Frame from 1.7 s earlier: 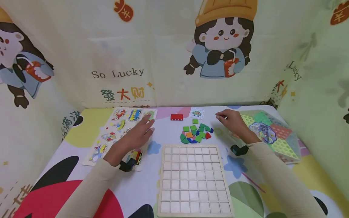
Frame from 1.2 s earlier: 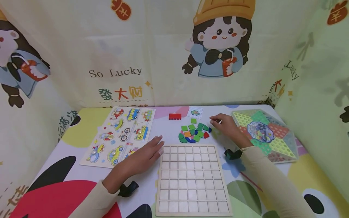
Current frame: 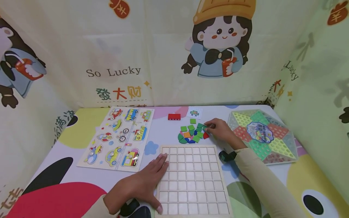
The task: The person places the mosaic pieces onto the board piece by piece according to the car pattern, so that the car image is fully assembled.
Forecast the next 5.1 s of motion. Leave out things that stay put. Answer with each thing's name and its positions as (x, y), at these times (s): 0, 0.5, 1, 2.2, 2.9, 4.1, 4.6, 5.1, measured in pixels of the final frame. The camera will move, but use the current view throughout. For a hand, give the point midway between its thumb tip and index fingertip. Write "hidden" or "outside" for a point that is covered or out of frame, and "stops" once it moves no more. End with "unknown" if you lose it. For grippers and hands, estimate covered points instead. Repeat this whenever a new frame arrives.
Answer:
dark green quarter-circle tile: (205, 128) (205, 128) (205, 126) (197, 133) (190, 145) (181, 167) stops
right hand: (206, 128) (206, 128) (206, 128) (197, 137) (190, 147) (180, 168) (181, 167) (187, 154)

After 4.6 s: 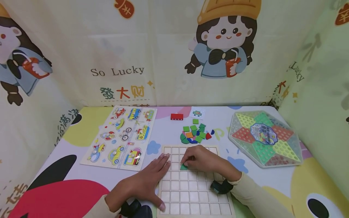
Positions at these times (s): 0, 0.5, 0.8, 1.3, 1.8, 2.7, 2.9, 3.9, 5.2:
right hand: (183, 167) (189, 154) (196, 149) (205, 137) (204, 132) (202, 136) (202, 137) stops

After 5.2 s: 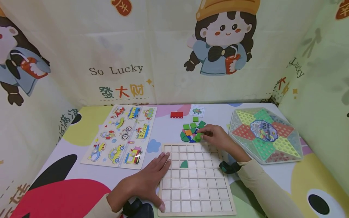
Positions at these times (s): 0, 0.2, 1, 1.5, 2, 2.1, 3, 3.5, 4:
light green square tile: (198, 137) (198, 138) (195, 148) (193, 157) (191, 163) stops
right hand: (200, 136) (199, 136) (196, 147) (193, 157) (191, 162) (190, 163) (191, 166) (190, 165) (190, 161)

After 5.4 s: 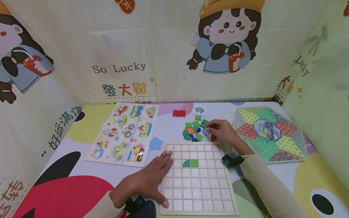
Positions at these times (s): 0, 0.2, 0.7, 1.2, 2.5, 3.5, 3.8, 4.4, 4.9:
dark green quarter-circle tile: (203, 126) (203, 126) (203, 126) (202, 126) (203, 125) (203, 125) (205, 127) (201, 135) (198, 146)
right hand: (206, 129) (208, 127) (207, 125) (204, 125) (203, 126) (204, 127) (205, 129) (203, 136) (199, 146)

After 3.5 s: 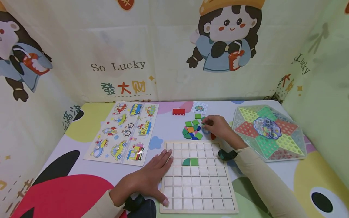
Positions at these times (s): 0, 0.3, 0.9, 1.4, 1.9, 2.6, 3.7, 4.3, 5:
dark green quarter-circle tile: (203, 124) (205, 125) (201, 134) (198, 145) (200, 155) (201, 162) stops
right hand: (204, 126) (205, 128) (203, 134) (199, 145) (201, 156) (201, 163) (200, 163) (201, 161) (202, 147)

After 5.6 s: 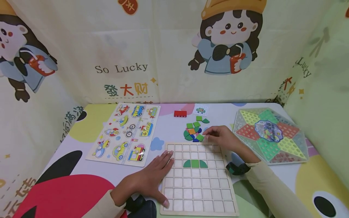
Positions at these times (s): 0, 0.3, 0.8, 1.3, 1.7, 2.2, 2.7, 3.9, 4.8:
right hand: (205, 137) (207, 131) (210, 124) (211, 118) (209, 117) (205, 119) (206, 120) (209, 116) (206, 124)

